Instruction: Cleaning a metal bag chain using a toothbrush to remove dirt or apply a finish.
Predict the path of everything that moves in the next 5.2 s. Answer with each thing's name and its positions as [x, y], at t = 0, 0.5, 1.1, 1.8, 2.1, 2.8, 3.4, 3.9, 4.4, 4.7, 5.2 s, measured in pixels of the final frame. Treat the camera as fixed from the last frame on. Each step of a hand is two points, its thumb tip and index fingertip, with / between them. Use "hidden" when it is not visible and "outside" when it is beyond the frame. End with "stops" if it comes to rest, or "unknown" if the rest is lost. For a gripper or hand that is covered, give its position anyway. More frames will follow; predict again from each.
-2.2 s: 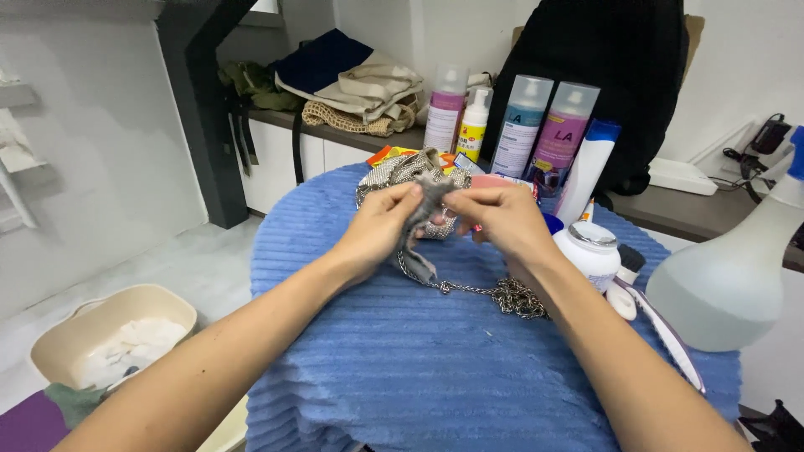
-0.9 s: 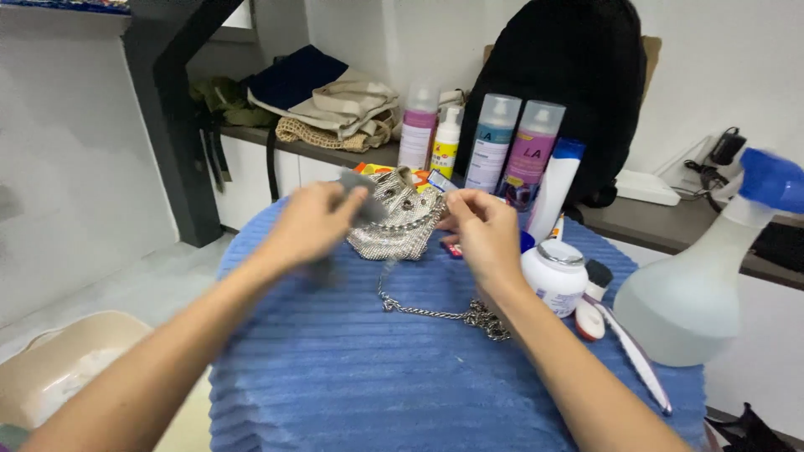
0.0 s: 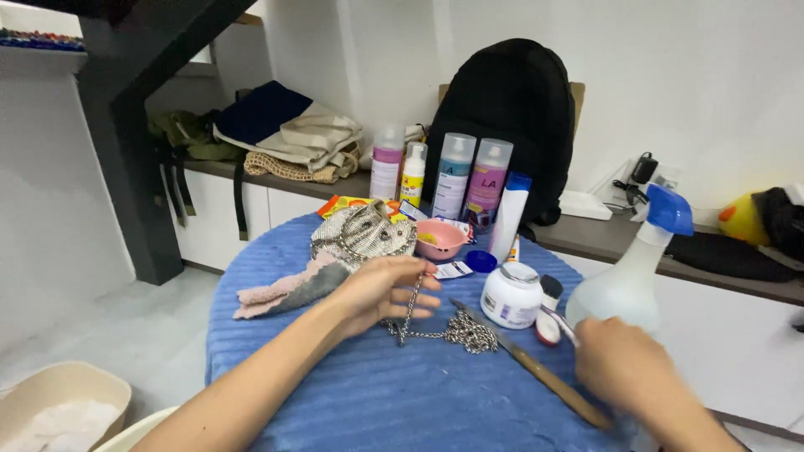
silver metal bag chain: [425, 334] [413, 336] [416, 334] [407, 324] [392, 319] [392, 318] [394, 319] [393, 318] [396, 321] stops
purple and white toothbrush: [573, 336] [591, 254] [444, 256] [430, 250] [402, 262] [409, 263] [418, 255] [406, 267] [411, 265] [427, 256] [428, 262]
left hand: [427, 266]/[434, 272] [407, 253]/[417, 263] [342, 360]/[349, 334] [381, 239]/[395, 256] [363, 228]/[383, 226] [372, 243]/[393, 235] [371, 245]/[385, 234] [371, 248]/[386, 241] [367, 242]/[383, 259] [367, 239]/[374, 264] [371, 235]/[377, 272]
right hand: [596, 351]/[596, 355] [583, 292]/[620, 268] [456, 273]/[445, 266] [439, 270]/[429, 243] [410, 289]/[399, 247] [425, 296]/[397, 254] [437, 281]/[418, 258] [426, 293]/[405, 262] [426, 289]/[405, 259] [439, 274]/[420, 243] [429, 268]/[424, 286]

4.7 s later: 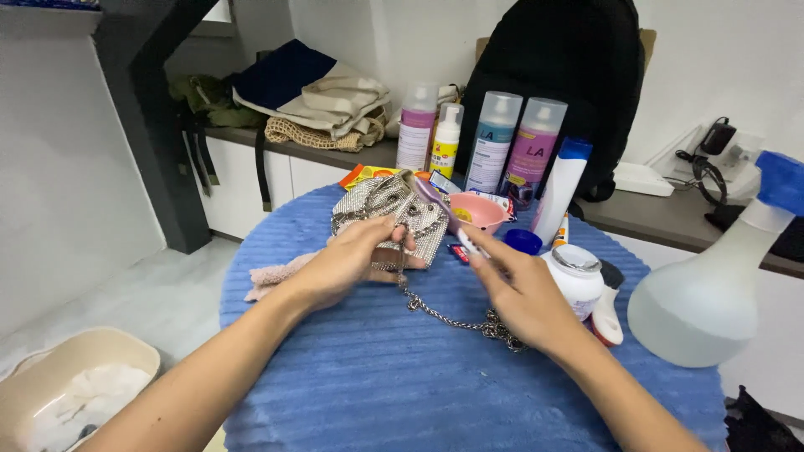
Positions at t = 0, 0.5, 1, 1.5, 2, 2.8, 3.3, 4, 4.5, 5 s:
silver metal bag chain: [427, 310] [429, 313] [419, 321] [418, 321] [420, 322] [417, 322] [414, 323] [416, 319] stops
purple and white toothbrush: [464, 239] [465, 246] [452, 255] [442, 260] [460, 255] [441, 274] [465, 244] [455, 272] [452, 300] [455, 272]
left hand: [394, 217]/[401, 245] [397, 212]/[404, 255] [390, 201]/[371, 249] [374, 193]/[360, 239] [379, 194]/[365, 240] [375, 195]/[355, 245] [373, 188]/[402, 219] [414, 272]/[428, 216] [394, 231]/[418, 220] [401, 234]/[421, 226]
right hand: [476, 259]/[454, 223] [465, 252]/[459, 272] [450, 257]/[448, 284] [448, 263]/[448, 298] [468, 262]/[466, 291] [440, 271]/[472, 316] [467, 251]/[472, 291] [458, 272]/[474, 305] [452, 296]/[473, 324] [454, 274]/[474, 305]

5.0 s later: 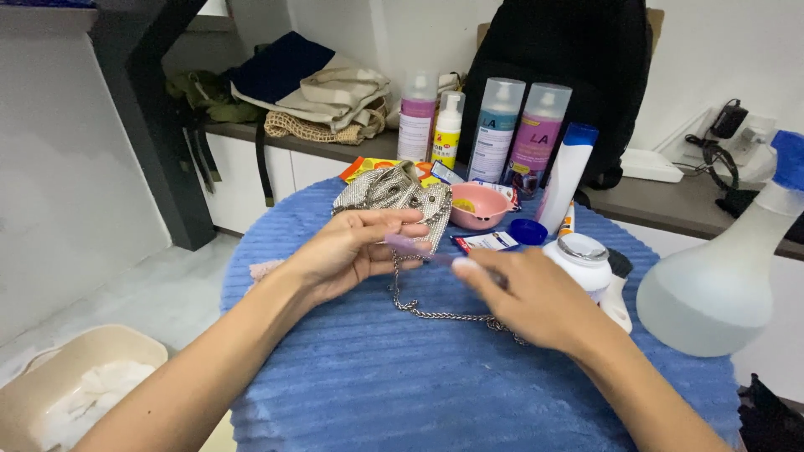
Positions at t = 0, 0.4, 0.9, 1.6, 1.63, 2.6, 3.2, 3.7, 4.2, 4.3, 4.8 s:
silver metal bag chain: [412, 309] [413, 311] [412, 310] [410, 311] [410, 310] [425, 314] [434, 318] [411, 313] stops
purple and white toothbrush: [457, 262] [451, 269] [451, 284] [456, 265] [455, 262] [488, 243] [491, 233] [435, 279] [448, 270] [450, 259] [454, 265]
left hand: [402, 225]/[422, 216] [407, 230]/[416, 218] [403, 220]/[418, 218] [398, 222]/[419, 205] [396, 221]/[416, 203] [441, 241]/[464, 241] [395, 199]/[404, 235] [384, 187]/[374, 238] [390, 197]/[377, 240] [393, 197]/[388, 236] [399, 202]/[425, 225]
right hand: [456, 265]/[477, 296] [451, 271]/[470, 297] [451, 282]/[475, 311] [457, 272]/[475, 301] [454, 275]/[474, 304] [432, 268]/[422, 263] [457, 217]/[447, 257] [439, 270]/[468, 308] [453, 262]/[484, 304] [457, 257]/[482, 299] [455, 260]/[492, 304]

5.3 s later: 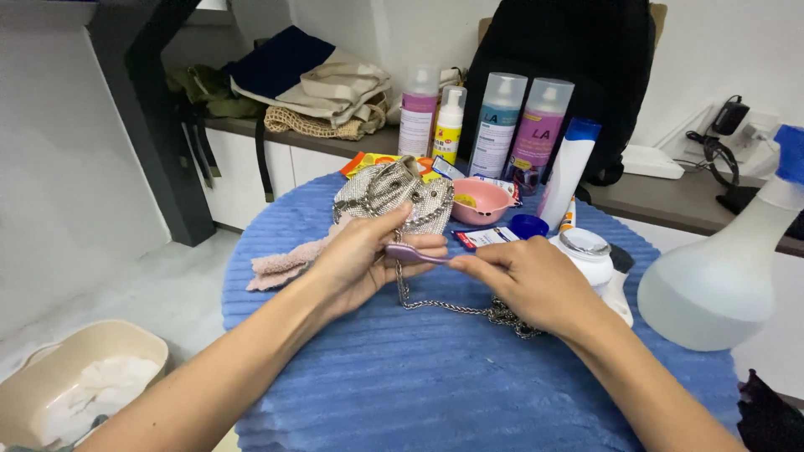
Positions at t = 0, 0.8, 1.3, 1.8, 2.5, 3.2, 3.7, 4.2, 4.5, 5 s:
silver metal bag chain: [413, 304] [413, 305] [411, 306] [400, 314] [403, 290] [458, 303] [416, 306] [416, 309] [406, 310] [427, 307]
purple and white toothbrush: [451, 261] [451, 263] [435, 271] [430, 281] [448, 255] [503, 220] [454, 246] [451, 260] [446, 274] [454, 270]
left hand: [414, 205]/[422, 232] [412, 208]/[396, 243] [398, 217]/[386, 231] [401, 198]/[385, 233] [395, 192]/[402, 221] [429, 227]/[430, 261] [365, 170]/[381, 212] [374, 175]/[387, 217] [374, 178]/[383, 220] [386, 188]/[400, 220]
right hand: [449, 260]/[494, 296] [452, 262]/[496, 309] [431, 266]/[484, 305] [430, 280]/[484, 315] [391, 292]/[394, 285] [459, 250]/[448, 239] [460, 245]/[452, 270] [456, 255]/[460, 281] [456, 274]/[465, 299] [462, 273]/[471, 297]

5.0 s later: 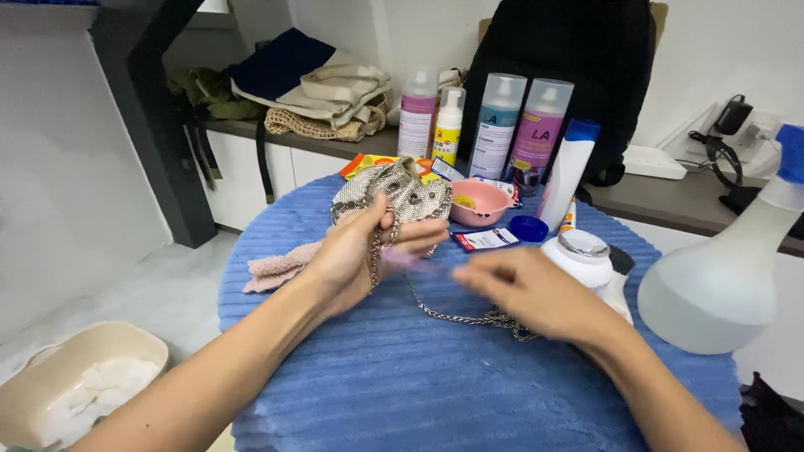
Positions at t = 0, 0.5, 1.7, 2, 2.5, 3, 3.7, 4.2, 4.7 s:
silver metal bag chain: [425, 310] [425, 312] [429, 314] [426, 311] [416, 307] [412, 311] [444, 312] [449, 318] [462, 315]
purple and white toothbrush: [452, 272] [461, 240] [465, 248] [449, 281] [444, 279] [448, 272] [500, 228] [497, 228] [519, 216]
left hand: [383, 189]/[397, 222] [400, 212]/[423, 229] [399, 203]/[424, 232] [386, 195]/[397, 215] [381, 187]/[392, 213] [376, 184]/[384, 209] [400, 213]/[406, 234] [446, 251]/[447, 271] [451, 249]/[465, 249]
right hand: [461, 275]/[470, 300] [468, 243]/[480, 276] [468, 254]/[484, 291] [453, 280]/[470, 311] [452, 279]/[468, 306] [450, 278]/[461, 305] [446, 254]/[446, 245] [453, 254]/[447, 250] [462, 235]/[457, 235]

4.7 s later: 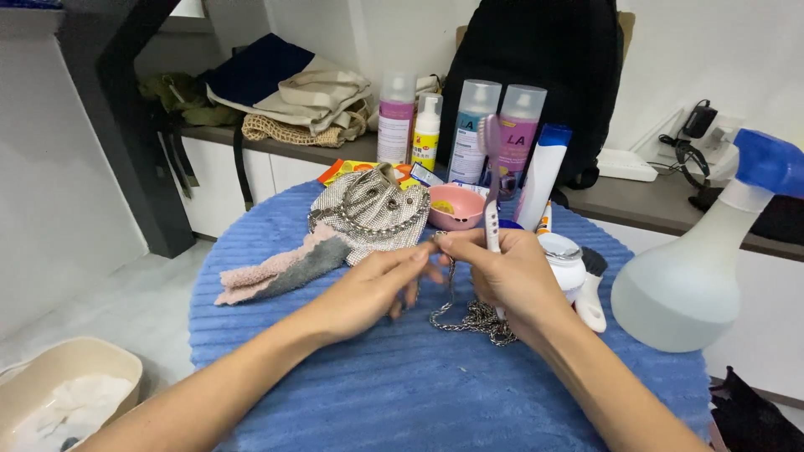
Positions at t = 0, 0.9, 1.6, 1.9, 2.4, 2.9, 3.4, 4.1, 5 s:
silver metal bag chain: [440, 320] [417, 301] [403, 311] [398, 286] [402, 306] [427, 291] [408, 317] [410, 308] [415, 304]
purple and white toothbrush: [492, 220] [436, 271] [433, 279] [437, 304] [438, 284] [436, 274] [437, 277] [429, 274] [465, 250]
left hand: [427, 254]/[443, 254] [369, 199]/[395, 209] [371, 206]/[398, 222] [364, 201]/[390, 211] [373, 206]/[397, 216] [371, 205]/[395, 213] [381, 214]/[401, 218] [382, 212]/[404, 217] [380, 201]/[393, 201]
right hand: [437, 239]/[433, 240] [444, 273]/[456, 301] [441, 282]/[469, 313] [438, 303]/[473, 330] [441, 285]/[476, 315] [441, 274]/[469, 314] [446, 281]/[478, 308] [434, 276]/[458, 306] [420, 272]/[438, 285]

